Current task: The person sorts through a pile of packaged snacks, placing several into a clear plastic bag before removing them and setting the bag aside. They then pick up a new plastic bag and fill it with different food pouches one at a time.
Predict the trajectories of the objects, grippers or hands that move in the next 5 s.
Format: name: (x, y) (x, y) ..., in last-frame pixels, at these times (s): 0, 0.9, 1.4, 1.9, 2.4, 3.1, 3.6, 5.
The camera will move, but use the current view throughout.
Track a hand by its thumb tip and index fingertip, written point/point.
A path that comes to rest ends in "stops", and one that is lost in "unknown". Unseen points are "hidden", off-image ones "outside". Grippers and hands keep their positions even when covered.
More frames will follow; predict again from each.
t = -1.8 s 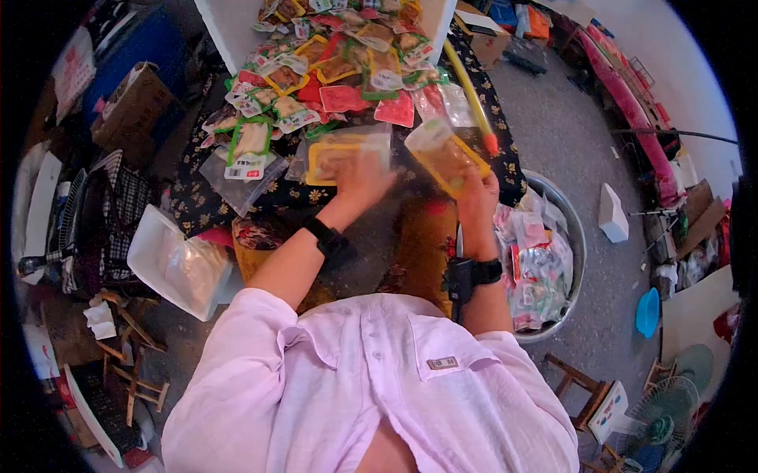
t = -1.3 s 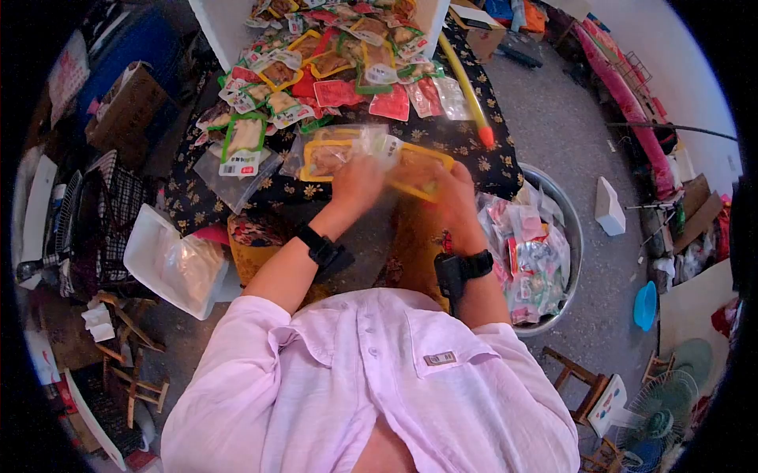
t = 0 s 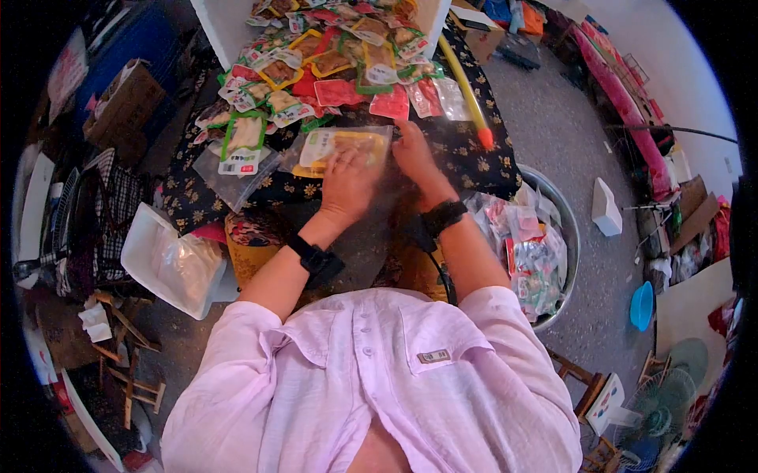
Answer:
yellow-edged snack pouch: (339, 151) (378, 261) (508, 251) hidden hidden hidden hidden hidden
clear plastic bag with a yellow pouch: (338, 154) (355, 250) (513, 246) (516, 231) hidden hidden hidden hidden
green pouch of pale strips: (243, 143) (243, 143) (243, 143) (243, 143) (243, 143) (243, 143) (273, 140) (280, 141)
left hand: (369, 178)/(376, 164) (344, 209)/(366, 206) (288, 241)/(288, 232) (237, 231)/(228, 225) (236, 228)/(225, 226) (218, 208)/(210, 205) (256, 158)/(253, 147) (190, 268)/(178, 264)
right hand: (397, 139)/(395, 123) (398, 244)/(401, 231) (539, 250)/(539, 245) (555, 253)/(554, 254) (447, 204)/(446, 200) (361, 190)/(360, 185) (344, 191)/(343, 185) (345, 188)/(342, 182)

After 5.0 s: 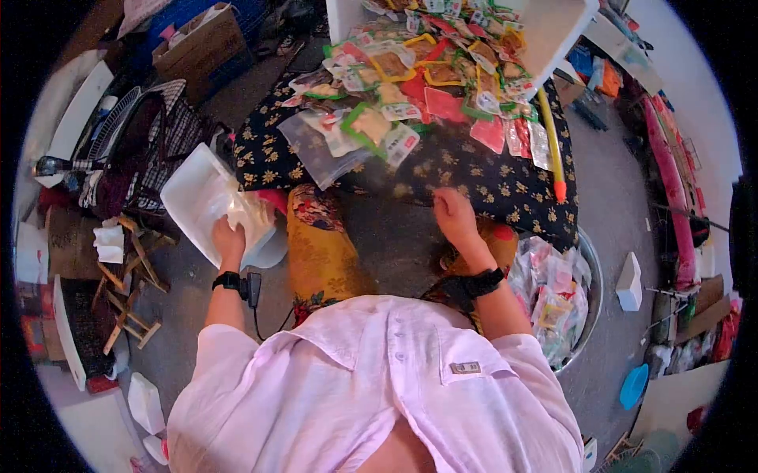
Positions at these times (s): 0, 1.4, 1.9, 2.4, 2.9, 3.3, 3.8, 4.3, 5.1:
clear plastic zip bag: hidden (229, 215) (235, 225) (323, 232) (385, 212) (399, 174) (397, 173) (390, 165) (349, 130)
left hand: (239, 224)/(227, 217) (243, 242)/(242, 244) (220, 227)/(217, 234) (289, 208)/(313, 202) (332, 161)/(340, 171) (397, 154)/(386, 144) (430, 180)/(422, 176) (431, 182)/(421, 177) (370, 149)/(364, 145)
right hand: (438, 200)/(437, 194) (436, 198)/(437, 191) (437, 198)/(438, 191) (400, 212)/(395, 198) (449, 191)/(445, 191) (447, 159)/(448, 160) (439, 167)/(440, 160) (434, 169)/(432, 165) (421, 149)/(428, 143)

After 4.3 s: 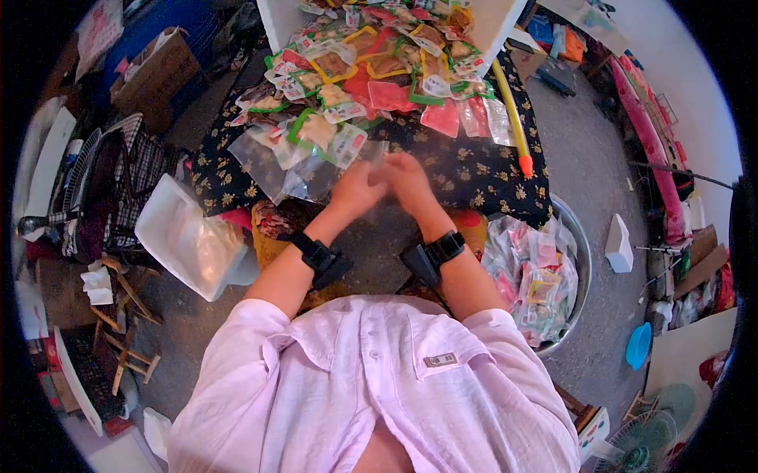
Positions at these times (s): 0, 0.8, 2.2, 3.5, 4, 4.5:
clear plastic zip bag: (338, 169) (287, 143) (281, 158) (352, 153) (365, 153) (357, 144)
green-edged snack pouch: (339, 103) (339, 103) (339, 103) (411, 159) (372, 159) (357, 146)
left hand: (382, 179)/(372, 176) (310, 158)/(304, 155) (305, 169)/(300, 170) (379, 158)/(375, 156) (382, 168)/(379, 167) (373, 172)/(373, 167)
right hand: (382, 166)/(381, 162) (369, 147)/(376, 139) (401, 126)/(400, 117) (423, 159)/(414, 158) (394, 175)/(393, 176) (405, 150)/(405, 150)

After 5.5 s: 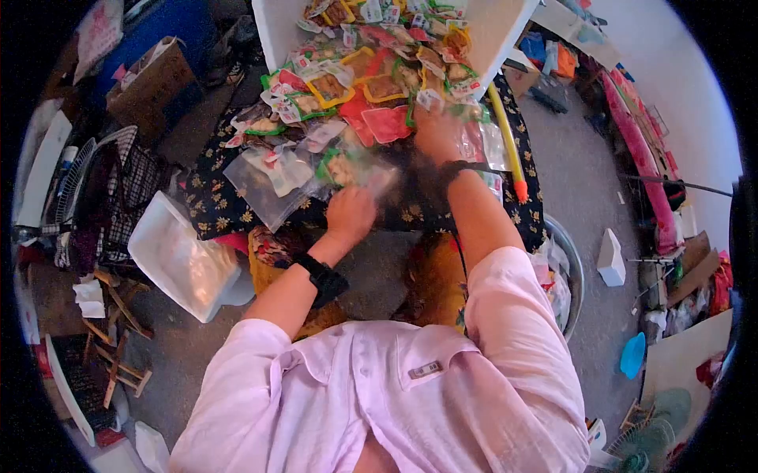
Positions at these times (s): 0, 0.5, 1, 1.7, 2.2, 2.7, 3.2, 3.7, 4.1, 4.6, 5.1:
clear plastic zip bag: (353, 169) (354, 170) (352, 178) (355, 182) (354, 178) (357, 176) (359, 187) (355, 192) (358, 200) (371, 190) (397, 221)
green-edged snack pouch: hidden hidden (419, 167) (402, 219) (433, 220) (421, 214) (372, 189) (356, 195) (354, 198) (367, 189) (384, 222)
left hand: (371, 201)/(366, 197) (371, 202)/(366, 199) (370, 208)/(365, 197) (401, 227)/(407, 212) (379, 216)/(369, 198) (372, 205)/(369, 203) (380, 217)/(375, 211) (380, 233)/(378, 229) (355, 239)/(363, 215) (345, 190)/(351, 177) (374, 199)/(376, 193)
right hand: (425, 122)/(424, 109) (436, 110)/(436, 102) (441, 182)/(439, 174) (438, 227)/(445, 211) (450, 226)/(448, 214) (431, 218)/(420, 204) (396, 191)/(385, 185) (382, 206)/(375, 210) (383, 235)/(377, 225) (421, 206)/(431, 184) (425, 215)/(422, 201)

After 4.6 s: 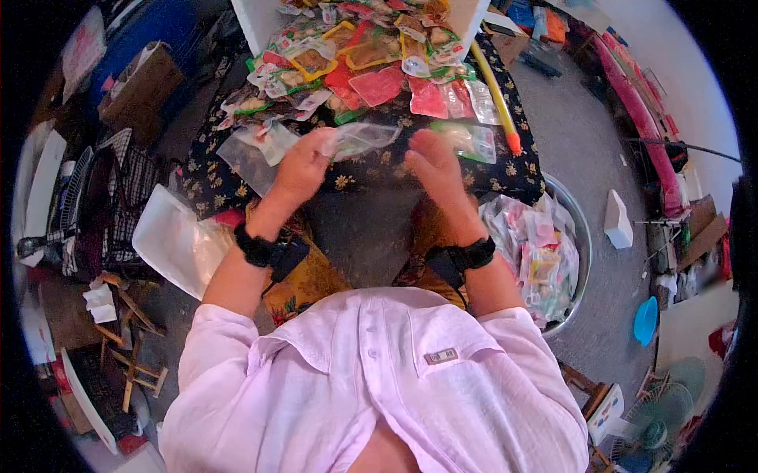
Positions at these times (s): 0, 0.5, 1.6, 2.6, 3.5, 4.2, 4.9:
clear plastic zip bag: (353, 142) (376, 161) (424, 245) (549, 222) hidden hidden hidden
green-edged snack pouch: (351, 143) (367, 168) (416, 249) hidden hidden hidden hidden
left hand: (329, 146)/(334, 133) (350, 141)/(354, 138) (383, 222)/(392, 222) (304, 222)/(307, 218) (222, 272)/(211, 264) (213, 275)/(212, 275) (189, 241)/(199, 235)
right hand: (406, 155)/(415, 134) (408, 160)/(405, 147) (440, 245)/(446, 240) (557, 225)/(557, 224) (456, 218)/(460, 208) (458, 217)/(462, 207) (432, 204)/(433, 194)

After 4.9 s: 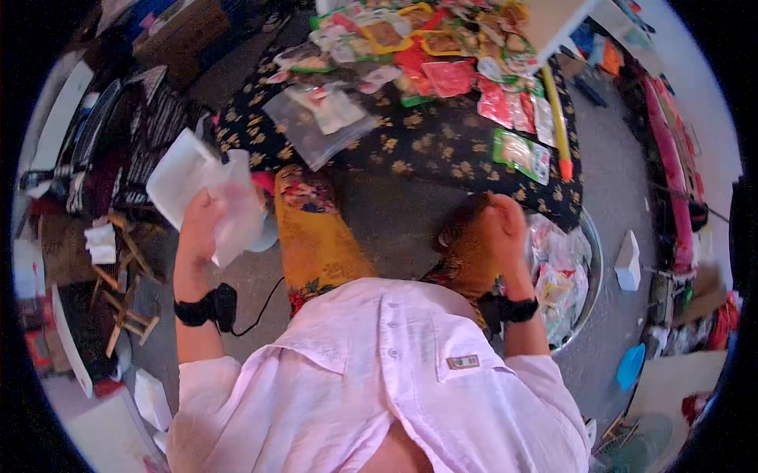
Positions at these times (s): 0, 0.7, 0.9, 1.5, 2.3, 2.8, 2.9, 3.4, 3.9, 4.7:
clear plastic zip bag: (235, 207) (409, 191) (403, 159) (388, 142) (392, 142) (398, 118) (399, 116) (395, 122) (400, 128) (407, 129)
red snack pouch: (495, 103) (495, 103) (495, 103) (495, 103) (495, 103) (495, 103) (495, 103) (497, 98) (473, 169) (427, 135)
left hand: (223, 202)/(235, 196) (360, 154)/(370, 155) (349, 121)/(347, 119) (435, 166)/(428, 156) (421, 147)/(416, 150) (419, 154)/(415, 149) (418, 154)/(415, 148) (420, 156)/(416, 150) (432, 147)/(425, 146) (446, 163)/(446, 154)
right hand: (488, 213)/(491, 203) (473, 191)/(462, 185) (462, 169)/(461, 172) (435, 151)/(429, 154) (435, 153)/(432, 157) (471, 128)/(471, 120) (488, 121)/(491, 114) (505, 106)/(502, 101) (507, 169)/(499, 157) (454, 156)/(444, 147)

